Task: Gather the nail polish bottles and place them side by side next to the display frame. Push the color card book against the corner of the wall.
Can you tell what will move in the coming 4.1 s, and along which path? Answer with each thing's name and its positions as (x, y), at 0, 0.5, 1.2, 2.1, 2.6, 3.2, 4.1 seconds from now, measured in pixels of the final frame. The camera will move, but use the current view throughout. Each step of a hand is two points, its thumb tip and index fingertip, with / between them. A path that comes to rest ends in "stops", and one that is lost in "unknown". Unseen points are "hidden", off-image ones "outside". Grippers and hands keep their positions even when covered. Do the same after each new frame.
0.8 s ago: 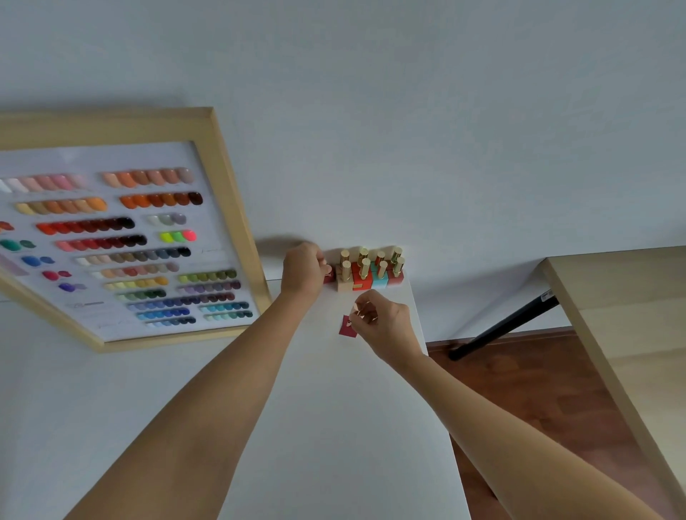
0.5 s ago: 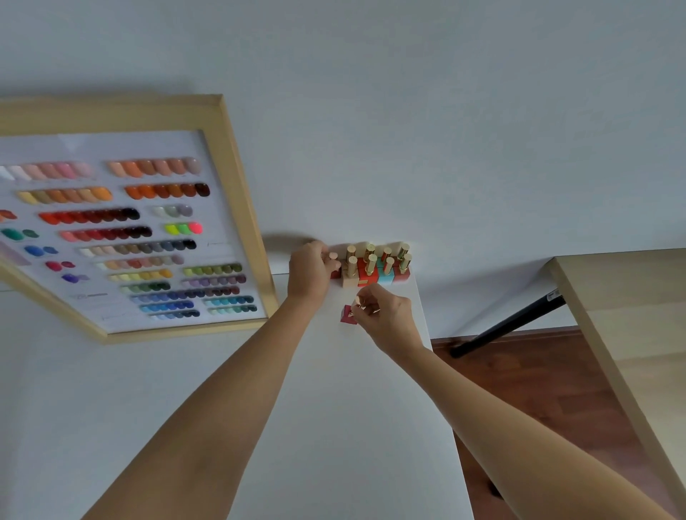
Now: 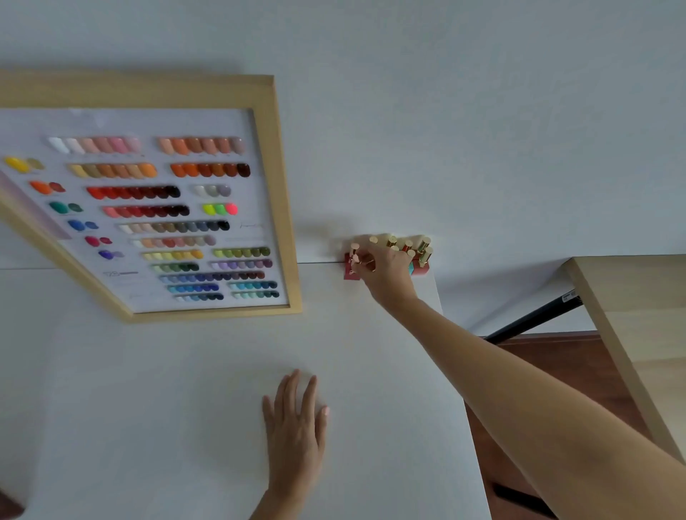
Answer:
open nail color card book: (9, 506) (9, 506) (9, 506) (9, 506) (9, 506) outside outside
left hand: (322, 402)/(315, 389) (321, 407)/(315, 389) (322, 410)/(318, 392) outside outside outside outside
right hand: (360, 264)/(358, 259) (361, 259)/(358, 260) (378, 279)/(378, 288) outside outside outside outside

